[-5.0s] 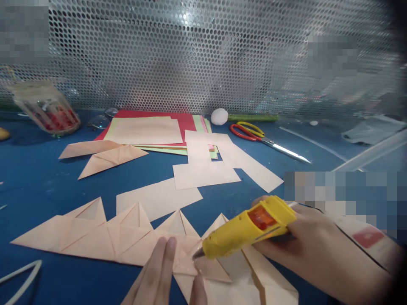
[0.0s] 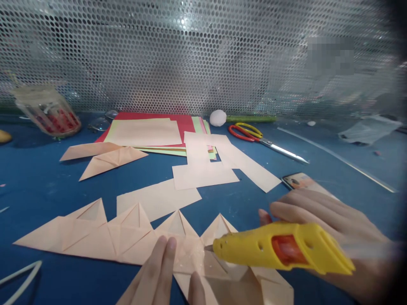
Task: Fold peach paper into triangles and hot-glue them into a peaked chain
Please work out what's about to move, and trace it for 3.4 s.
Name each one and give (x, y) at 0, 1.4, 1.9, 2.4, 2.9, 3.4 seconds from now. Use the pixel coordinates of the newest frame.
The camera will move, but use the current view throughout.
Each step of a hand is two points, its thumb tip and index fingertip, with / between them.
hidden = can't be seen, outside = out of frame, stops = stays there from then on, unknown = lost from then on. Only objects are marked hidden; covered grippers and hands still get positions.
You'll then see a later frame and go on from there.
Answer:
yellow hot glue gun: (283, 247) (247, 172) stops

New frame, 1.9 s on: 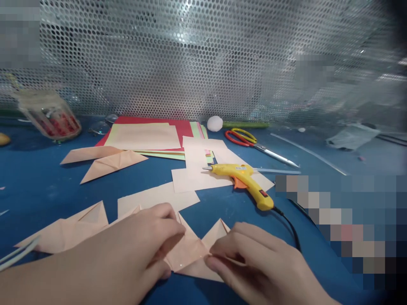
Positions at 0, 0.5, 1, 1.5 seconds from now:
left hand: (155, 261)/(178, 260) (156, 264)/(179, 259) (158, 254)/(183, 255) (156, 254)/(185, 245)
right hand: (216, 254)/(219, 271) (211, 245)/(217, 263) (207, 245)/(211, 259) (208, 244)/(213, 260)

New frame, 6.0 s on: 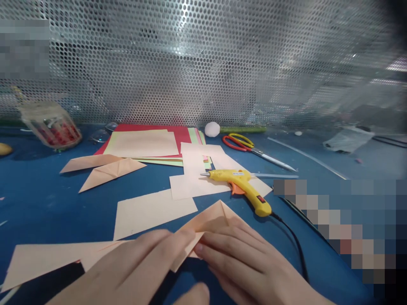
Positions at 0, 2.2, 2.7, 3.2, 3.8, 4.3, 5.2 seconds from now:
yellow hot glue gun: (240, 180) (240, 180) (240, 180) (241, 179) (266, 165) (298, 188) (249, 241)
peach paper chain of folded triangles: (118, 246) (119, 241) hidden hidden (121, 229) (117, 223) (115, 224)
right hand: (217, 261)/(194, 252) (232, 258)/(213, 258) (253, 191)/(269, 194) (249, 187)/(252, 193) (258, 185)/(261, 180) (271, 203)/(276, 216) (234, 228)/(248, 243)

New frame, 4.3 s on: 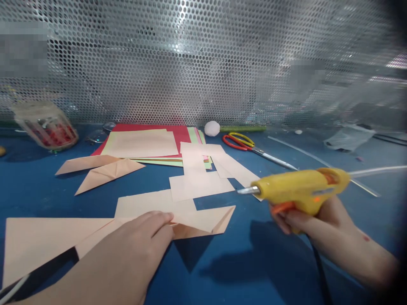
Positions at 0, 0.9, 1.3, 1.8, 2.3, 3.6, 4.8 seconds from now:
yellow hot glue gun: (305, 189) (255, 247) (258, 256) (257, 251) (257, 248) (258, 255) hidden
left hand: (135, 258)/(171, 229) (162, 246)/(180, 221) (145, 249)/(175, 234) (143, 246)/(176, 232) (139, 247)/(175, 234) (144, 245)/(176, 232) (142, 242)/(175, 232)
right hand: (275, 205)/(281, 217) (237, 231)/(252, 248) (242, 235)/(249, 244) (242, 237)/(224, 218) (250, 239)/(248, 242) (239, 239)/(242, 241) unknown

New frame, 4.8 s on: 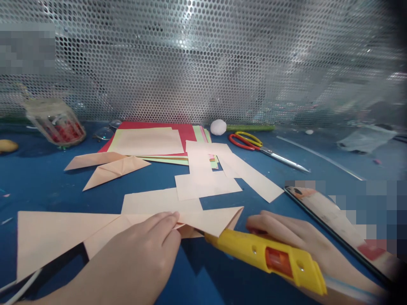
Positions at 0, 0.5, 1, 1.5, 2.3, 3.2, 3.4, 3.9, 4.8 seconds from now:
yellow hot glue gun: hidden (271, 257) (273, 258) (270, 254) (266, 259) (254, 242) (255, 254) (251, 242) (263, 246)
left hand: (148, 240)/(181, 231) (148, 241)/(180, 231) (150, 242)/(181, 232) (153, 245)/(181, 232) (150, 244)/(182, 230) (149, 248)/(180, 230) (162, 242)/(185, 224) (153, 242)/(181, 231) (153, 245)/(181, 234)

